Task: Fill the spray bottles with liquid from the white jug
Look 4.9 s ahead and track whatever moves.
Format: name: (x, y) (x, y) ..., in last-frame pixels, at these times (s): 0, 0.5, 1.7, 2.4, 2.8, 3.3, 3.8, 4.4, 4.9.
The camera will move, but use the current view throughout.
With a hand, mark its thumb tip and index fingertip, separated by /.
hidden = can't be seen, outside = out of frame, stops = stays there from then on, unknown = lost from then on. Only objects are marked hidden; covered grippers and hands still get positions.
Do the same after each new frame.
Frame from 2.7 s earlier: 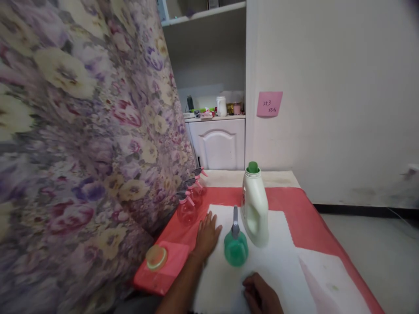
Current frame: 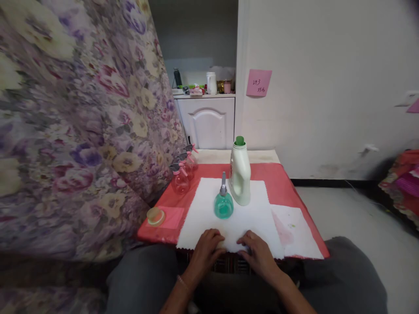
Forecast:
left hand: (224, 250)/(225, 241) (224, 250)/(225, 240) (225, 248)/(223, 239) (224, 247)/(223, 238) (212, 229)/(215, 220) (208, 230)/(204, 215) (204, 223)/(200, 212) (207, 208)/(203, 199) (209, 203)/(205, 194)

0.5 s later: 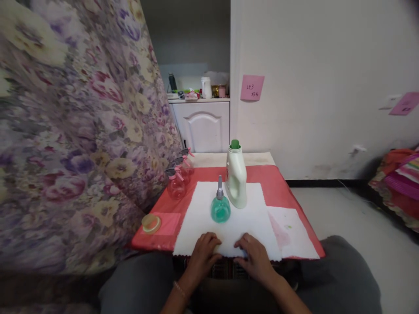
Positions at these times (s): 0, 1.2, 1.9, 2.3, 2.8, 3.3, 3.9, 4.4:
left hand: (222, 254)/(223, 245) (223, 253)/(221, 243) (222, 252)/(221, 243) (210, 233)/(212, 224) (205, 235)/(201, 220) (201, 228)/(197, 216) (205, 212)/(200, 203) (207, 207)/(202, 198)

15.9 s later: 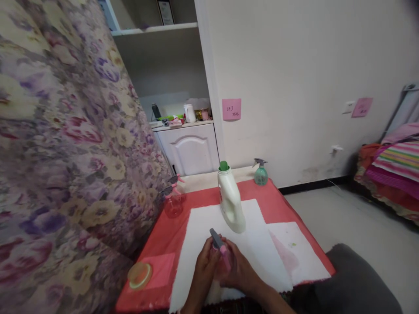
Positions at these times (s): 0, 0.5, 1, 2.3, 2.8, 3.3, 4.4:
clear pink round bottle: (221, 263) (221, 257) (227, 262) (227, 263) (229, 260) (230, 261) (228, 258)
grey and pink spray head with tube: (218, 242) (217, 239) (219, 237) (217, 235) (211, 230) (206, 230) (196, 225)
left hand: (219, 248)/(221, 237) (223, 245)/(218, 242) (226, 246)/(220, 237) (226, 246)/(221, 240) (222, 241)/(217, 235) (217, 238)/(214, 235) (208, 231)/(204, 224)
right hand: (222, 284)/(224, 240) (220, 277)/(222, 243) (222, 280)/(225, 243) (223, 279)/(227, 243) (224, 281)/(231, 238) stops

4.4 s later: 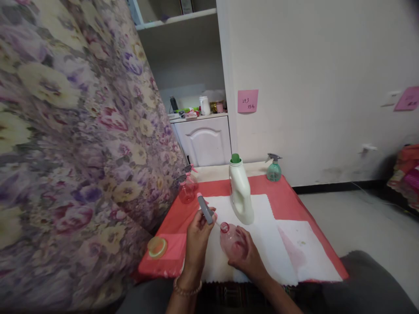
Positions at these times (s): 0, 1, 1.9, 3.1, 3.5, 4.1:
clear pink round bottle: (233, 243) (234, 244) (233, 243) (216, 227) stops
grey and pink spray head with tube: (205, 209) hidden (192, 218) stops
right hand: (231, 262)/(239, 229) (232, 262)/(239, 229) (233, 262)/(238, 230) (230, 256)/(236, 229) (242, 229)/(244, 218) (237, 192)/(242, 200)

